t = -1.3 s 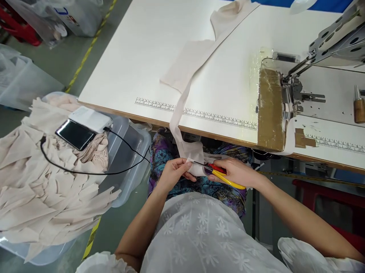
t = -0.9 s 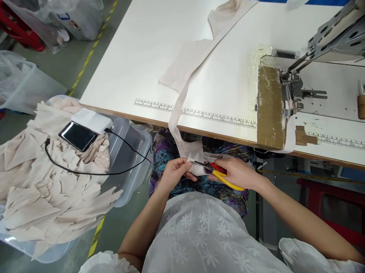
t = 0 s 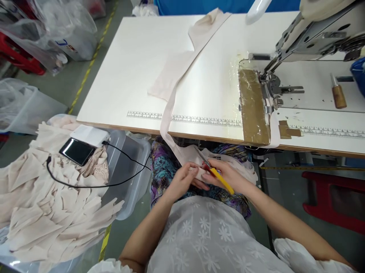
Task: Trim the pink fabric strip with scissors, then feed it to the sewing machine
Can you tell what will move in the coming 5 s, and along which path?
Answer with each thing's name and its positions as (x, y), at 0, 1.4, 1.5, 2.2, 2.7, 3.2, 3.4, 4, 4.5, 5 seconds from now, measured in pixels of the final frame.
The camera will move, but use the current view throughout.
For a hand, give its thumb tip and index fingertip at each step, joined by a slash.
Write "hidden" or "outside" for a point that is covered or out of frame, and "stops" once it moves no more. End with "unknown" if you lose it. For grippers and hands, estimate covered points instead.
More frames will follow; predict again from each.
yellow and red scissors: (214, 171) (276, 198) (250, 195) (213, 179) (212, 180) (211, 180) (216, 184) (252, 185) (260, 189) (242, 181)
pink fabric strip: (174, 87) (197, 102) (196, 102) (200, 104) (200, 106) (203, 101) (203, 101) (207, 98) (204, 98) (164, 95)
left hand: (201, 168)/(201, 172) (185, 169)/(184, 171) (189, 171)/(189, 172) (190, 172)/(190, 176) (190, 174)/(191, 179) (190, 174)/(191, 180) (180, 164)/(179, 157) (187, 153)/(185, 146) (164, 157)/(165, 159) (184, 165)/(184, 160)
right hand: (204, 175)/(213, 175) (262, 195)/(272, 200) (238, 195)/(247, 200) (204, 184)/(217, 181) (205, 183)/(218, 182) (202, 182)/(216, 181) (206, 187)/(223, 187) (236, 185)/(247, 189) (243, 187)/(250, 191) (227, 181)/(240, 185)

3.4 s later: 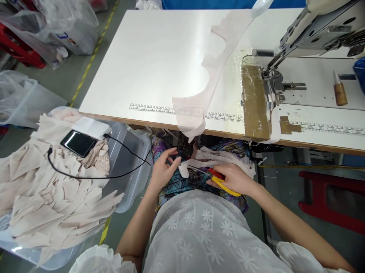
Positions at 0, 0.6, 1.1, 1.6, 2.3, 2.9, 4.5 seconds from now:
yellow and red scissors: (216, 177) (251, 178) (258, 181) (241, 174) (225, 169) (218, 167) (283, 175)
pink fabric strip: (205, 93) (210, 91) (206, 92) (166, 86) (165, 89) (162, 92) (168, 89)
left hand: (181, 156)/(180, 151) (188, 145)/(186, 139) (164, 151)/(166, 153) (185, 157)/(184, 153) (196, 158)/(196, 160) (193, 158)/(194, 163) (179, 80)/(176, 76)
right hand: (205, 179)/(222, 180) (236, 177)/(246, 182) (242, 179)/(249, 184) (227, 174)/(239, 178) (212, 170)/(225, 171) (208, 173)/(222, 170) (261, 170)/(263, 173)

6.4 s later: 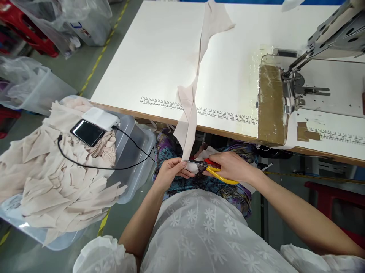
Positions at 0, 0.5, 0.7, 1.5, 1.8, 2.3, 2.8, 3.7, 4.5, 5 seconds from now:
yellow and red scissors: (211, 168) (208, 168) (213, 171) (237, 175) (235, 172) (220, 166) (216, 167) (220, 164) outside (293, 200)
pink fabric strip: (189, 96) (191, 89) (191, 89) (204, 90) (206, 92) (206, 90) (206, 91) (207, 87) (205, 82) (189, 93)
left hand: (189, 161)/(190, 166) (188, 162)/(190, 168) (182, 156)/(181, 151) (175, 165)/(178, 163) (197, 158)/(195, 165) (196, 155)/(194, 162) (195, 156)/(195, 164) (210, 158)/(207, 162) (192, 98)/(189, 105) (191, 163)/(189, 165)
right hand: (206, 170)/(216, 170) (203, 169)/(214, 169) (205, 172)/(219, 173) (224, 173)/(236, 178) (221, 173)/(234, 177) (210, 171)/(224, 170) (206, 172)/(221, 170) (208, 164)/(220, 166) (353, 217)/(344, 220) unknown

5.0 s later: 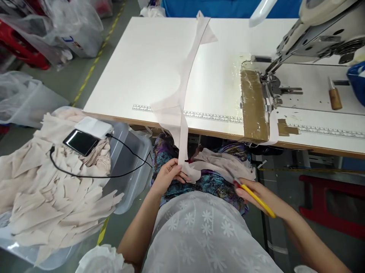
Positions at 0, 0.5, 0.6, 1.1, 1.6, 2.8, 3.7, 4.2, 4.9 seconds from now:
yellow and red scissors: (281, 192) (217, 174) (207, 171) (205, 172) (204, 172) (216, 177) (207, 169) (202, 169) (203, 169)
pink fabric strip: (178, 99) (180, 99) (180, 100) (181, 100) (181, 100) (159, 95) stops
left hand: (185, 165)/(183, 167) (182, 165)/(182, 171) (183, 165)/(183, 171) (183, 167)/(183, 173) (176, 161)/(178, 161) (152, 171)/(158, 169) (178, 161)/(182, 166) (177, 162)/(181, 168) (180, 164)/(183, 171)

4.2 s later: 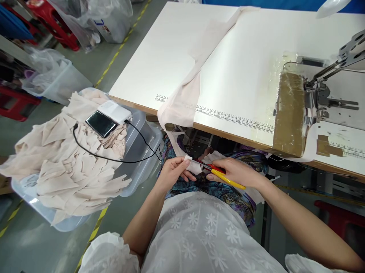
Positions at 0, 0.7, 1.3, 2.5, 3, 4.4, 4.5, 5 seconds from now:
yellow and red scissors: (217, 172) (216, 172) (218, 169) (310, 219) (226, 175) (229, 182) (230, 185) (250, 186)
pink fabric strip: (189, 86) (191, 87) (191, 88) (214, 91) (212, 95) (217, 85) (216, 84) (191, 83)
left hand: (193, 160)/(194, 167) (197, 163)/(197, 170) (208, 162)/(207, 166) (198, 163)/(196, 167) (198, 165)/(195, 169) (191, 144)/(187, 137) (200, 140)/(196, 137) (164, 161)/(163, 161)
right hand: (205, 176)/(220, 175) (207, 176)/(221, 173) (205, 169)/(214, 170) (275, 207)/(275, 216) (214, 180)/(228, 179) (216, 181)/(232, 183) (217, 183)/(235, 185) (232, 181)/(249, 187)

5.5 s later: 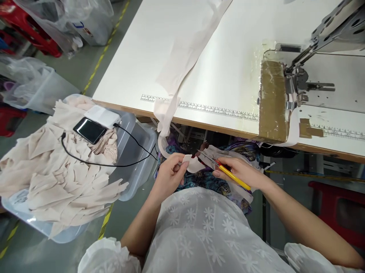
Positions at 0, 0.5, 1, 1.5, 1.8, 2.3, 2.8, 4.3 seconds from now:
yellow and red scissors: (225, 170) (217, 169) (214, 169) (212, 167) (221, 164) (252, 185) (281, 204) (206, 165)
pink fabric strip: (178, 77) (176, 77) (175, 78) (176, 76) (180, 68) (180, 84) (185, 92) (190, 85)
left hand: (188, 161)/(189, 167) (190, 158)/(189, 164) (188, 157)/(188, 164) (191, 158)/(191, 165) (200, 137)/(195, 138) (170, 99)/(167, 109) (188, 159)/(187, 163) (184, 161)/(186, 164)
right hand: (210, 172)/(225, 172) (204, 175)/(219, 172) (202, 173)/(220, 170) (201, 167)/(218, 166) (207, 161)/(214, 165) unknown

